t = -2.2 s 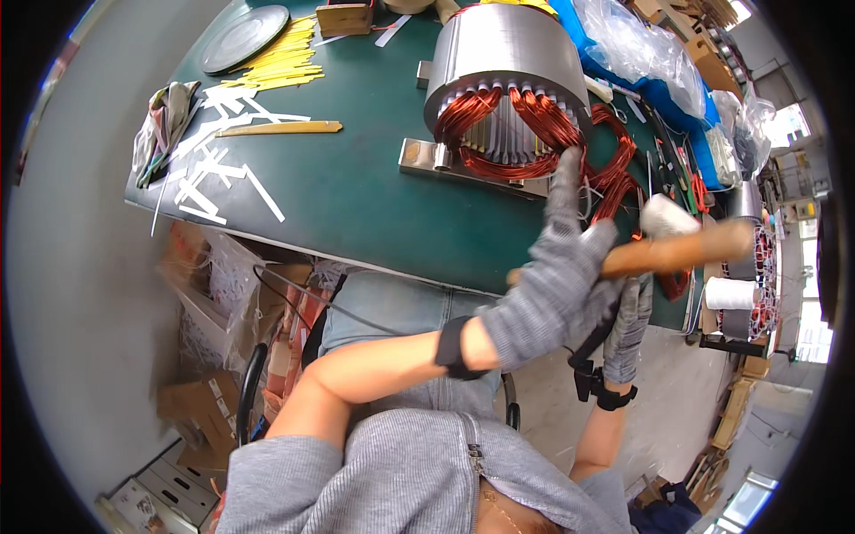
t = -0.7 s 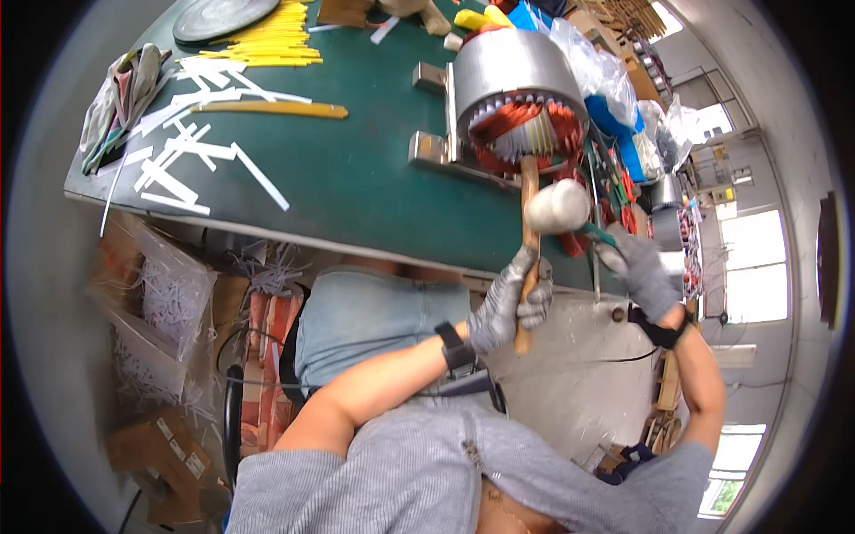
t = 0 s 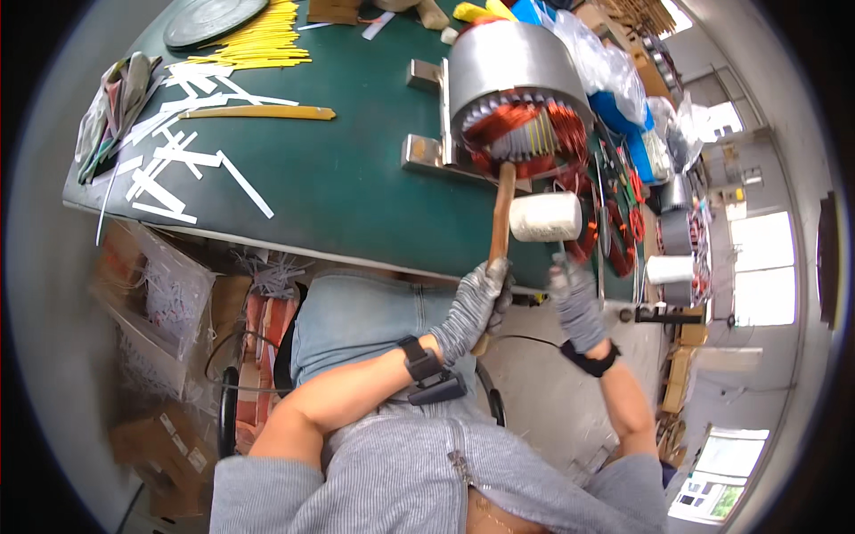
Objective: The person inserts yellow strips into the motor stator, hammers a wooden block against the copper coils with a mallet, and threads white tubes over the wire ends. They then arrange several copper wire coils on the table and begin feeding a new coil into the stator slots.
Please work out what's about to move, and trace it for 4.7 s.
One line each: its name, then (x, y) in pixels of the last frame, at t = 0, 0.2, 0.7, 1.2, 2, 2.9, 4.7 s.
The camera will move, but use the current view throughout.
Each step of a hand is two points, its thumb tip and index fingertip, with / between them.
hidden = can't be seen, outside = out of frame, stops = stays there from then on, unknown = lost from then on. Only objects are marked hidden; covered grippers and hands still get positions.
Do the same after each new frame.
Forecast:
wooden stick: (497, 254) (482, 244) (495, 247) (524, 254) (509, 34) outside (462, 248)
white mallet with green handle: (557, 251) (661, 244) (600, 258) (583, 242) (565, 233) (461, 122) (558, 236)
left hand: (502, 253)/(510, 283) (486, 249)/(486, 279) (497, 248)/(506, 278) (520, 239)/(539, 273) (519, 76)/(508, 42) (395, 27)/(397, 29) (467, 261)/(468, 287)
right hand: (551, 274)/(553, 268) (649, 266)/(637, 275) (579, 280)/(583, 263) (593, 258)/(602, 243) (560, 236)/(549, 233) (470, 161)/(486, 148) (559, 264)/(563, 243)

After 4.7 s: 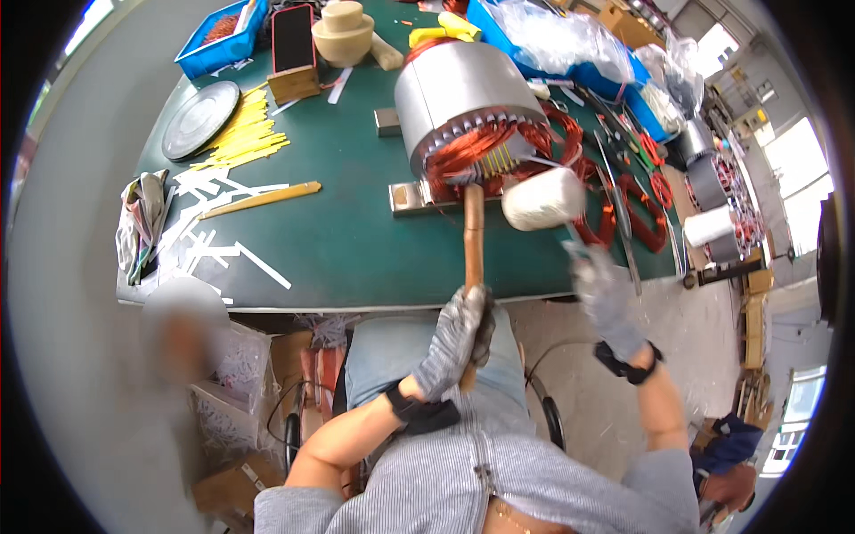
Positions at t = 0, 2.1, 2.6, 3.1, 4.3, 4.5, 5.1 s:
wooden stick: (473, 274) (364, 217) (486, 27) (333, 55) (487, 281) (473, 278) (503, 109)
white mallet with green handle: (572, 238) (599, 262) (553, 181) (396, 154) (685, 219) (548, 260) (544, 142)
left hand: (479, 285)/(488, 308) (388, 280)/(377, 259) (487, 46)/(459, 33) (327, 85)/(340, 76) (500, 284)/(510, 302) (478, 300)/(480, 310) (476, 140)/(466, 76)
right hand: (580, 265)/(577, 244) (576, 278)/(568, 277) (546, 153)/(542, 159) (437, 185)/(429, 152) (654, 255)/(639, 235) (545, 275)/(551, 261) (501, 154)/(528, 139)

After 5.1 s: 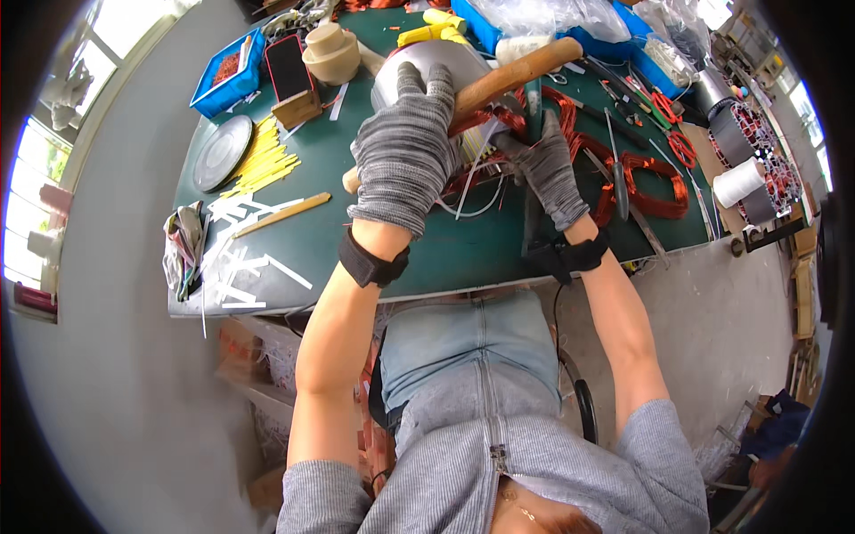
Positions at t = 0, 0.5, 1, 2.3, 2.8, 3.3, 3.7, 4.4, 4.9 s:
wooden stick: (474, 97) (437, 106) (552, 241) (510, 251) (543, 240) (529, 243) (587, 282) (658, 153) (658, 153)
white mallet with green handle: (534, 120) (512, 92) (584, 191) (553, 214) (611, 190) (635, 161) (592, 258) (662, 130) (669, 121)
left hand: (456, 131)/(432, 75) (440, 151)/(399, 106) (496, 248)/(509, 206) (502, 255)/(521, 283) (524, 240)/(551, 268) (512, 244)/(543, 271) (576, 314)/(578, 311) (320, 278)/(327, 266) (390, 140)/(396, 122)
right hand: (492, 140)/(520, 121) (506, 137)/(522, 92) (567, 211)/(576, 200) (602, 252)/(598, 234) (642, 216)/(627, 203) (625, 204)/(636, 179) (581, 289)/(588, 266) (670, 132)/(668, 116) (484, 234)/(475, 228)

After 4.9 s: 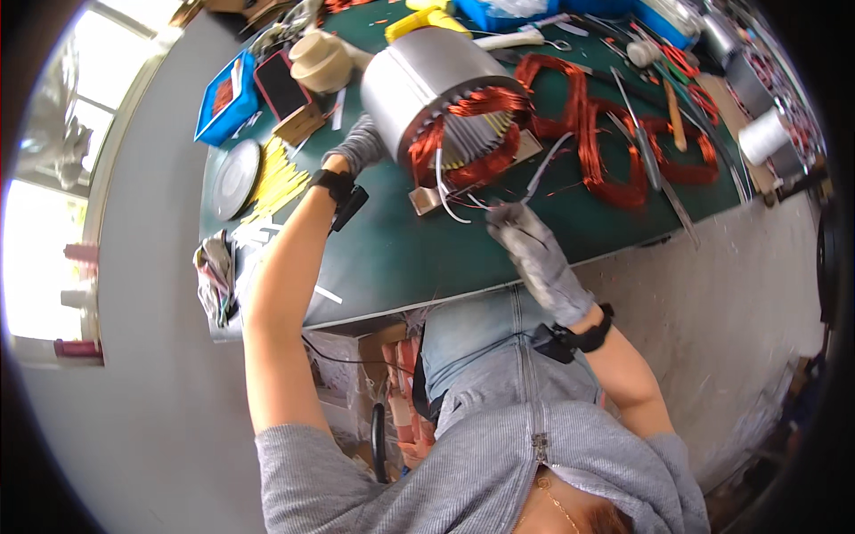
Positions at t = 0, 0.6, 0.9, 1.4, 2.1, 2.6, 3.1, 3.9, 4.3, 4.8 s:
steel motor stator with copper windings: (444, 107) (423, 188) (416, 202) (412, 174) (423, 181) stops
metal stator stand: (441, 195) (504, 244) (497, 243) (484, 241) (506, 220) stops
copper wire coil: (613, 154) (613, 154) (613, 149) (594, 83) stops
dark-handled screwdriver: (640, 138) (640, 138) (628, 111) (649, 96) stops
flat metal file: (664, 190) (664, 190) (671, 193) (667, 168) (659, 134) stops
white sleeve tube: (442, 190) (442, 190) (442, 190) (442, 190) (571, 157) (549, 180) stops
left hand: (398, 140)/(401, 120) (421, 294)/(402, 289) (413, 305)/(406, 311) (393, 284)/(379, 271) (403, 300)/(392, 293) (386, 296)/(378, 288) (388, 290)/(379, 287) (519, 281)/(549, 263) (496, 308)/(520, 288) (508, 308)/(529, 287)
right hand: (505, 229)/(495, 224) (562, 223)/(564, 193) (614, 211)/(615, 173) (618, 135)/(616, 108) (627, 165)/(622, 146) (561, 352)/(560, 296) (551, 387)/(534, 354) (608, 264)/(582, 271) (568, 199)/(554, 197) (543, 196)/(517, 182)

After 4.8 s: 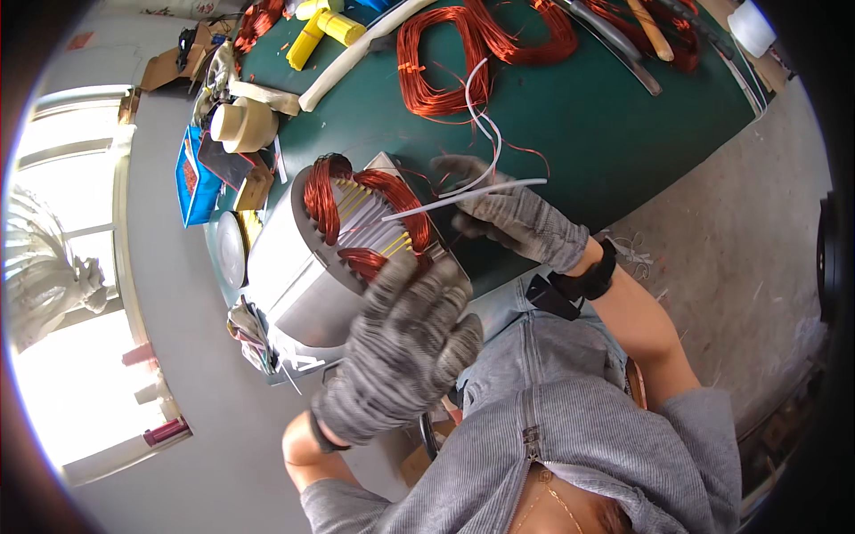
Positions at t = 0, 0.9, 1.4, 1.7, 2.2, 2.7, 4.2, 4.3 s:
dark-handled screwdriver: (601, 27) (601, 27) (601, 27) (601, 27) (601, 27) (601, 27) (567, 8) (570, 7)
flat metal file: (625, 56) (625, 56) (625, 56) (625, 56) (625, 56) (625, 56) (606, 44) (609, 43)
white sleeve tube: (465, 196) (465, 196) (465, 196) (465, 196) (465, 196) (472, 218) (443, 226) (443, 226)
left hand: (455, 350)/(470, 327) (360, 150)/(390, 156) (238, 56)/(266, 53) (367, 105)/(392, 101) (400, 145)/(419, 120) (253, 138)/(266, 118) (325, 217)/(345, 163) (327, 216)/(347, 162)
right hand: (478, 201)/(451, 188) (469, 167)/(459, 170) (494, 201)/(480, 207) (597, 178)/(576, 178) (593, 190)/(580, 170) (542, 204)/(540, 195) (602, 55)/(618, 25) (605, 51)/(617, 25)

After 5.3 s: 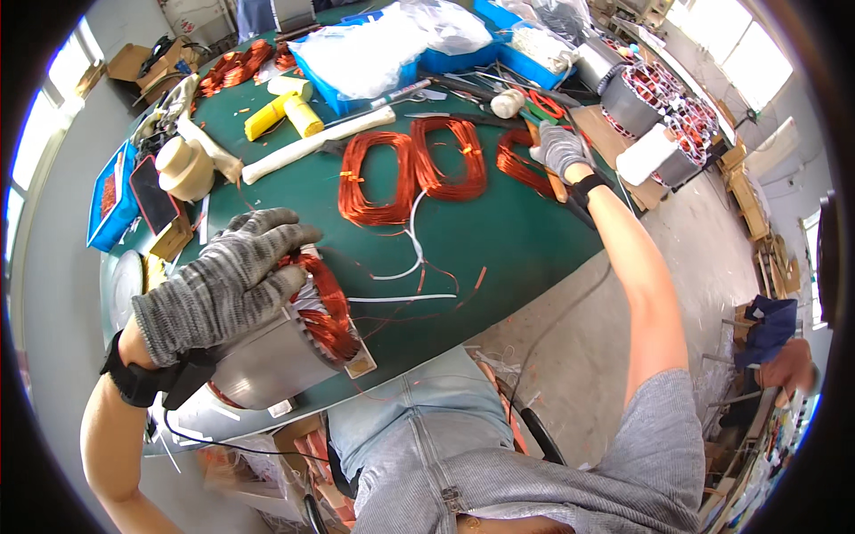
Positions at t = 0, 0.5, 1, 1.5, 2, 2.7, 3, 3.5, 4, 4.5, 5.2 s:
wooden stick: (550, 166) (556, 168) (558, 76) (547, 90) stops
copper wire coil: (532, 163) (532, 163) (532, 163) (546, 143) (555, 106) (305, 110) (281, 101) (361, 196) (600, 147) (534, 212) (524, 212)
white sleeve tube: (401, 298) (401, 298) (401, 298) (401, 298) (401, 298) (401, 298) (401, 298) (363, 215) (303, 216) (299, 180) (317, 196)
left hand: (290, 275)/(309, 238) (295, 275)/(312, 239) (292, 274)/(311, 242) (289, 274)/(308, 237) (294, 236)/(308, 193) (243, 80)/(246, 48) (245, 97)/(257, 59) (323, 168)/(330, 126) (345, 185)/(361, 171) (360, 168)/(356, 166) (346, 100)/(349, 89)
right hand: (532, 148)/(544, 137) (550, 167)/(541, 136) (570, 89)/(572, 80) (560, 168)/(558, 147) (563, 77)/(561, 47) (501, 222)/(506, 210) (413, 298)/(389, 267) (391, 184)/(377, 210) (618, 196)/(622, 164) (552, 232)/(543, 198) (450, 122)/(461, 109)

